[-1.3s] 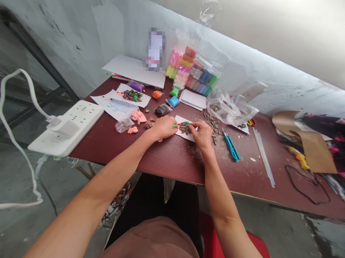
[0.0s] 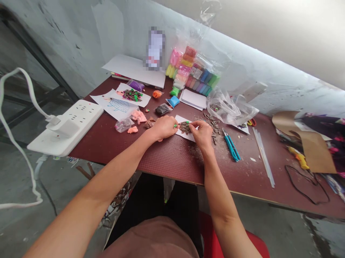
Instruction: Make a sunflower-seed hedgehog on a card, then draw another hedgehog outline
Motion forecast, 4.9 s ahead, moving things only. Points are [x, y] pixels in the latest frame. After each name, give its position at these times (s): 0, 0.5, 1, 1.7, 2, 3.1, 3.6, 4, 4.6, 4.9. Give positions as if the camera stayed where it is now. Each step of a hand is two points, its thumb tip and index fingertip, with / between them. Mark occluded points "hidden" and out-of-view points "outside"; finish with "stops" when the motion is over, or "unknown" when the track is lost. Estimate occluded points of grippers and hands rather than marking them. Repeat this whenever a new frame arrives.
green clay in clear plastic wrapper: [176, 126] [175, 126] [176, 126] [176, 126] [176, 126] [176, 126] [176, 126] [174, 117] [176, 121] [176, 119]
left hand: [176, 128]/[176, 128] [176, 128]/[177, 128] [176, 128]/[177, 128] [175, 128]/[177, 128] [175, 128]/[177, 129] [175, 128]/[177, 128] [175, 128]/[177, 129] [182, 119]/[184, 118] [179, 119]/[185, 117] [182, 125]/[185, 119]
right hand: [190, 125]/[188, 125] [191, 124]/[188, 125] [191, 126]/[189, 126] [191, 126]/[189, 128] [191, 125]/[189, 127] [192, 125]/[188, 125] [192, 125]/[188, 125] [192, 121]/[191, 125] [181, 123]/[179, 123] [180, 126]/[179, 128]

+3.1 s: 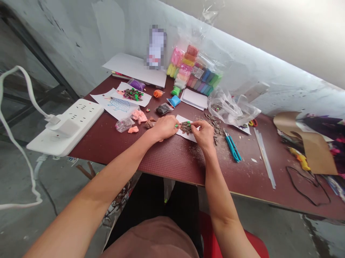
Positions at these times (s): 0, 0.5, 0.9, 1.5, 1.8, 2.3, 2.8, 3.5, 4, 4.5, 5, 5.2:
green clay in clear plastic wrapper: [177, 126] [177, 126] [175, 117] [177, 121] [177, 119] [178, 120] [178, 119] [174, 118] [170, 116] [173, 122] [174, 120] [176, 124]
left hand: [176, 128]/[177, 129] [176, 128]/[178, 129] [183, 119]/[185, 118] [180, 119]/[186, 117] [183, 125]/[186, 119] [180, 127]/[186, 118] [182, 126]/[187, 117] [187, 121]/[185, 124] [186, 114]/[180, 116] [190, 122]/[182, 129] [182, 122]/[182, 129] [178, 127]/[179, 129]
right hand: [193, 125]/[189, 125] [193, 126]/[189, 125] [193, 121]/[192, 126] [182, 124]/[180, 123] [182, 126]/[180, 128] [181, 126]/[178, 129] [179, 127]/[181, 130] [190, 119]/[190, 122] [186, 122]/[184, 115] [182, 125]/[186, 125] [193, 123]/[193, 124] [192, 127]/[192, 129]

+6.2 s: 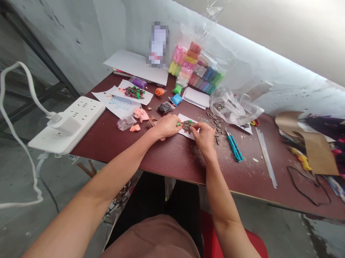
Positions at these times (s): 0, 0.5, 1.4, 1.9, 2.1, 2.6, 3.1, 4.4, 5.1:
left hand: [179, 126]/[180, 127] [179, 126]/[179, 127] [179, 126]/[179, 127] [179, 126]/[179, 127] [179, 126]/[179, 127] [179, 126]/[179, 127] [180, 126]/[179, 127] [181, 126]/[191, 113] [189, 122]/[185, 124]
right hand: [191, 127]/[190, 130] [193, 128]/[189, 129] [194, 128]/[191, 130] [192, 128]/[190, 130] [192, 128]/[190, 129] [193, 128]/[189, 128] [195, 128]/[190, 126] [185, 124]/[183, 120] [186, 125]/[185, 125]

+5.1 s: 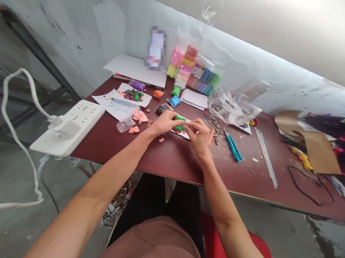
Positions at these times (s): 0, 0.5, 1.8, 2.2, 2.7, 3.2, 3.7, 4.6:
green clay in clear plastic wrapper: [179, 123] [179, 122] [174, 125] [174, 126] [173, 131] [172, 136] stops
left hand: [188, 123]/[183, 124] [184, 120]/[187, 116] [184, 124]/[180, 127] [180, 126]/[183, 126] [178, 126]/[177, 126] [174, 127]/[178, 117] [174, 126]/[178, 118] [174, 127]/[177, 122]
right hand: [185, 126]/[183, 126] [184, 126]/[183, 126] [200, 120]/[198, 124] [197, 123]/[196, 122] [198, 122]/[198, 121] [195, 123]/[193, 122] stops

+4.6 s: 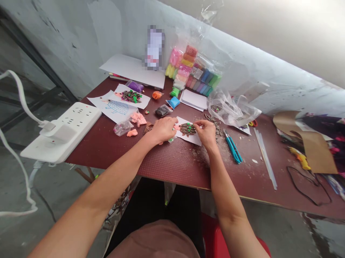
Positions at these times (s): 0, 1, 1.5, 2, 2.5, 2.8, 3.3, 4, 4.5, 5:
green clay in clear plastic wrapper: [171, 139] [170, 139] [171, 139] [173, 133] [176, 126] [181, 125] [182, 125] [182, 125] [180, 127] [178, 126]
left hand: [173, 129]/[176, 123] [174, 129]/[176, 125] [174, 129]/[176, 126] [178, 126]/[177, 123] [178, 114]/[181, 118] [179, 124]/[186, 115] [188, 121]/[184, 121] [188, 121]/[183, 123] [186, 127]/[189, 122] [182, 121]/[187, 114]
right hand: [195, 125]/[192, 124] [194, 125]/[192, 126] [194, 125]/[192, 126] [197, 123]/[195, 124] [181, 129]/[182, 135] [188, 124]/[189, 126] [191, 123]/[190, 127] [185, 125]/[192, 129] [183, 129]/[180, 127] [182, 128]/[179, 128]

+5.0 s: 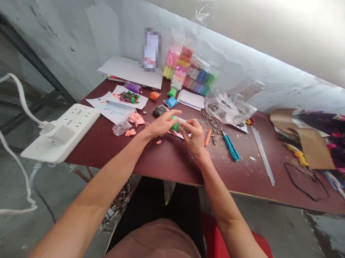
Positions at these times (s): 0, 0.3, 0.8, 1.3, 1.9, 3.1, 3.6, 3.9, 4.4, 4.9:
green clay in clear plastic wrapper: [176, 125] [174, 123] [175, 123] [172, 125] [170, 129] [157, 118] [168, 124] [169, 125] [169, 131] [169, 132]
sunflower seed: hidden hidden hidden hidden hidden hidden hidden [204, 117] [202, 127] [196, 131]
left hand: [179, 120]/[184, 114] [178, 120]/[183, 112] [180, 124]/[183, 116] [175, 125]/[180, 121] [177, 126]/[177, 125] [171, 103]/[170, 107] [177, 119]/[181, 120] [180, 122]/[179, 125] [176, 126]/[178, 128] [175, 128]/[176, 130]
right hand: [180, 127]/[176, 127] [178, 128]/[178, 131] [179, 126]/[183, 132] [201, 123]/[200, 123] [198, 127]/[197, 129] [177, 122]/[176, 126] [208, 119]/[205, 118] [207, 118]/[205, 119] [204, 124]/[203, 126] [198, 131]/[197, 131]

